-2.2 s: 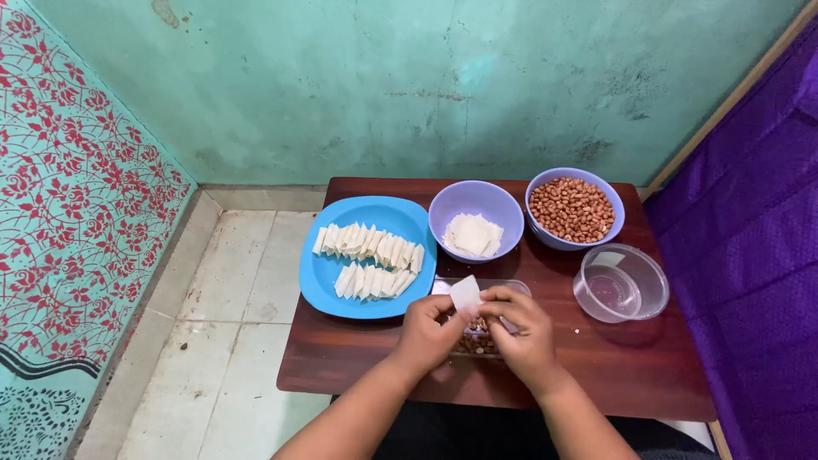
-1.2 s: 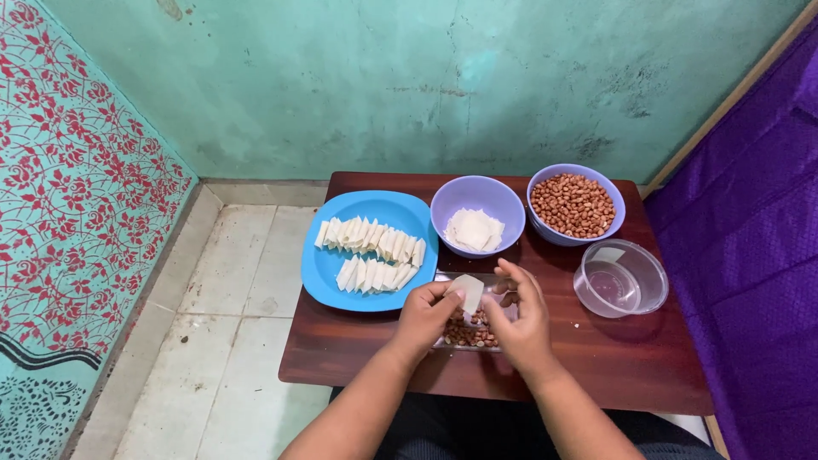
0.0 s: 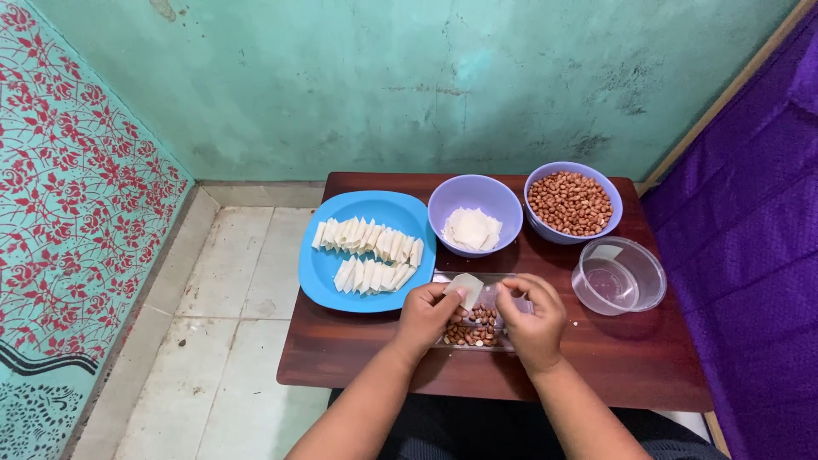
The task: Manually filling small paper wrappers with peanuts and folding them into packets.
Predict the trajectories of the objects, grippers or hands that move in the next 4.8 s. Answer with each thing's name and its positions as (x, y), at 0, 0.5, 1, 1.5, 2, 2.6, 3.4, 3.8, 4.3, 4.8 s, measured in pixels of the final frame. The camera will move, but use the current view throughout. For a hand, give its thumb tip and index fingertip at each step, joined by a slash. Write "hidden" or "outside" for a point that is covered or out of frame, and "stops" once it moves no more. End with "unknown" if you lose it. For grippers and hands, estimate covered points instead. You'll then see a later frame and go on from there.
left hand: (459, 293)/(463, 293) (468, 298)/(468, 299) (466, 296)/(467, 301) (471, 301)/(471, 302) (472, 306)/(472, 303) (471, 302)/(472, 296) (475, 313)/(476, 299) (475, 310)/(474, 302) (466, 294)/(471, 293) (472, 301)/(473, 292)
right hand: (499, 286)/(503, 281) (476, 301)/(473, 294) (478, 303)/(474, 297) (479, 304)/(476, 299) (477, 303)/(480, 302) (477, 304)/(477, 303) (480, 302)/(482, 301) (484, 302)/(479, 298) (475, 305)/(478, 297) (476, 303)/(478, 296)

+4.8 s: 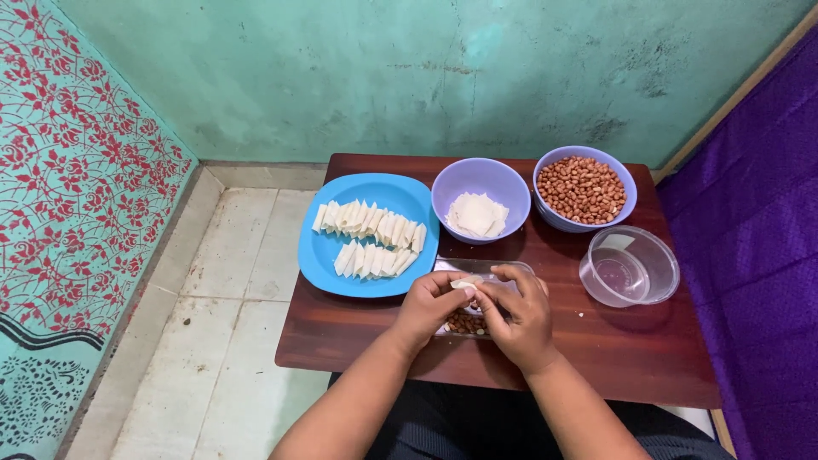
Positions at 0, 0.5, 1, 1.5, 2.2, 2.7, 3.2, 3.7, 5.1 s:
small white square wrapper: (464, 287) (464, 287) (474, 287) (473, 289) (481, 291) (419, 259) hidden hidden hidden
left hand: (471, 290)/(473, 280) (473, 289)/(476, 281) (472, 292)/(475, 283) (474, 293)/(477, 283) (476, 299)/(476, 291) (412, 268)/(414, 262) (394, 261)/(395, 259) (387, 264)/(388, 260) (386, 263)/(387, 260)

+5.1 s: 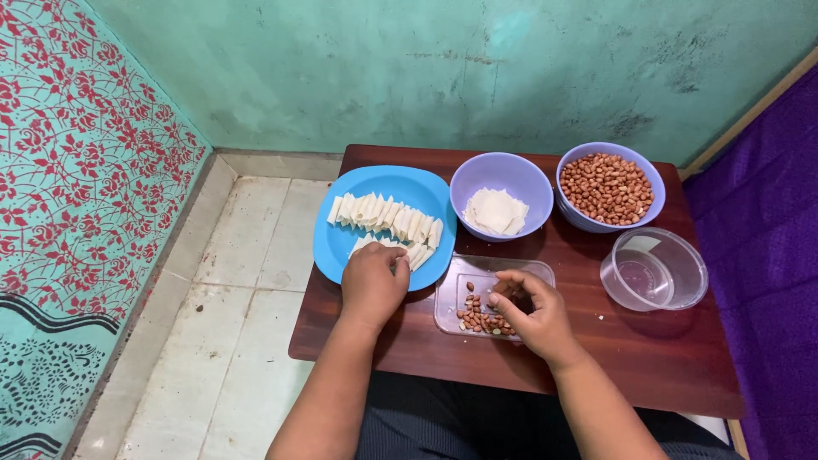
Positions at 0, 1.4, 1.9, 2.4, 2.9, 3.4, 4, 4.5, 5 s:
small white square wrapper: hidden hidden (498, 191) (486, 292) (486, 294) (488, 289) (484, 295) (486, 293) (491, 289)
left hand: (402, 260)/(402, 257) (468, 292)/(474, 280) (466, 293)/(473, 283) (481, 295)/(480, 287) (484, 300)/(481, 299) (484, 293)/(483, 294) (485, 296)/(483, 294) stops
right hand: (489, 299)/(495, 277) (499, 232)/(493, 201) (513, 197)/(507, 190) (500, 288)/(492, 286) (493, 295)/(494, 297) (506, 287)/(502, 291) (498, 303)/(497, 306) (499, 299)/(497, 294) (497, 296)/(499, 299)

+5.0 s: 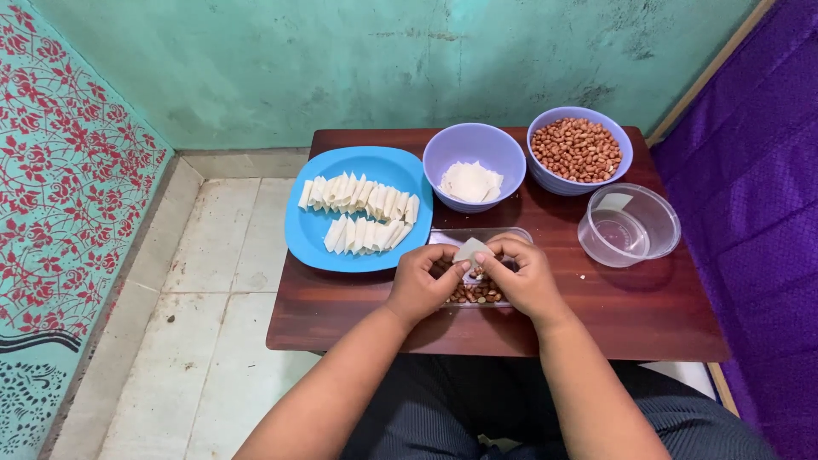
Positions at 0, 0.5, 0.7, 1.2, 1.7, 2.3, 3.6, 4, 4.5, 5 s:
small white square wrapper: (472, 253) (453, 241) (459, 231) (482, 217) (467, 215) (471, 218) (484, 233) stops
left hand: (467, 265)/(464, 261) (447, 255)/(451, 253) (455, 244)/(457, 237) (471, 227)/(476, 218) (462, 221)/(463, 216) (465, 230)/(470, 224) (480, 252)/(477, 249) (478, 248)/(480, 246) (480, 254)/(482, 245) (479, 246)/(481, 239)
right hand: (478, 259)/(480, 262) (506, 260)/(508, 254) (501, 270)/(498, 263) (495, 274)/(495, 268) (488, 278)/(489, 274) (481, 290)/(481, 281) (488, 254)/(487, 250) stops

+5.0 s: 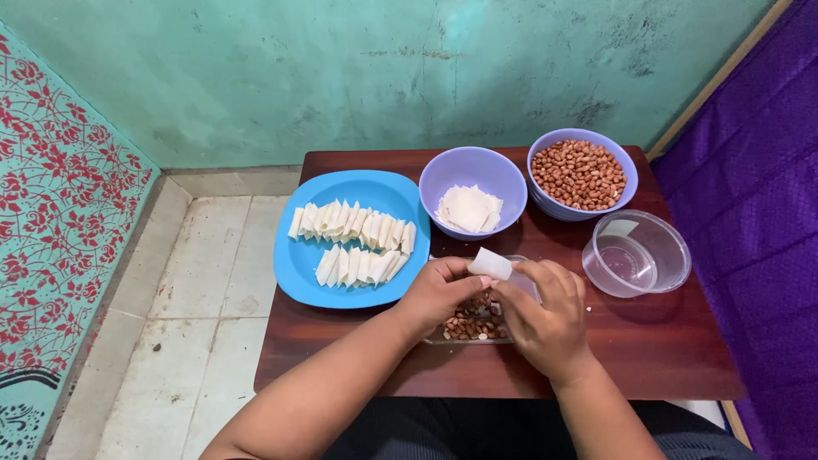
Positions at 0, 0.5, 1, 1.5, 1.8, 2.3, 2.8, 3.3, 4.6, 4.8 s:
small white square wrapper: (491, 266) (494, 277) (499, 281) (495, 283) (494, 295) (495, 292) (502, 289) (507, 291) (498, 284) (442, 248)
left hand: (486, 280)/(488, 271) (490, 289)/(496, 280) (491, 299)/(495, 287) (485, 298)/(491, 292) (486, 303)/(492, 299) (495, 307)/(499, 277) (489, 295)/(492, 282) (491, 299)/(496, 289) (488, 298)/(490, 289) (433, 266)/(434, 256)
right hand: (494, 289)/(494, 287) (500, 289)/(502, 289) (499, 288)/(514, 283) (498, 295)/(504, 278) (502, 304)/(508, 263) (504, 300)/(514, 256) (500, 303)/(517, 252) (505, 297)/(516, 251) (502, 301)/(525, 246) (503, 295)/(525, 243)

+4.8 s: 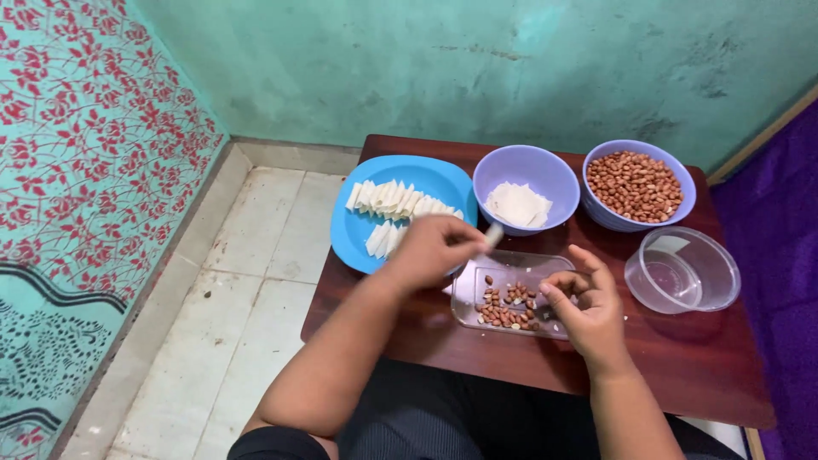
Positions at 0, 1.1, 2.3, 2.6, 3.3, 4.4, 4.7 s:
left hand: (481, 252)/(482, 243) (408, 238)/(411, 243) (504, 250)/(513, 239) (499, 250)/(500, 228) (499, 251)/(500, 228) (528, 278)/(527, 271) (520, 278)/(522, 269)
right hand: (543, 292)/(573, 245) (540, 291)/(566, 249) (533, 206)/(529, 201) (524, 223)/(521, 198) (523, 210)/(516, 209) (525, 292)/(540, 254) (548, 301)/(535, 291)

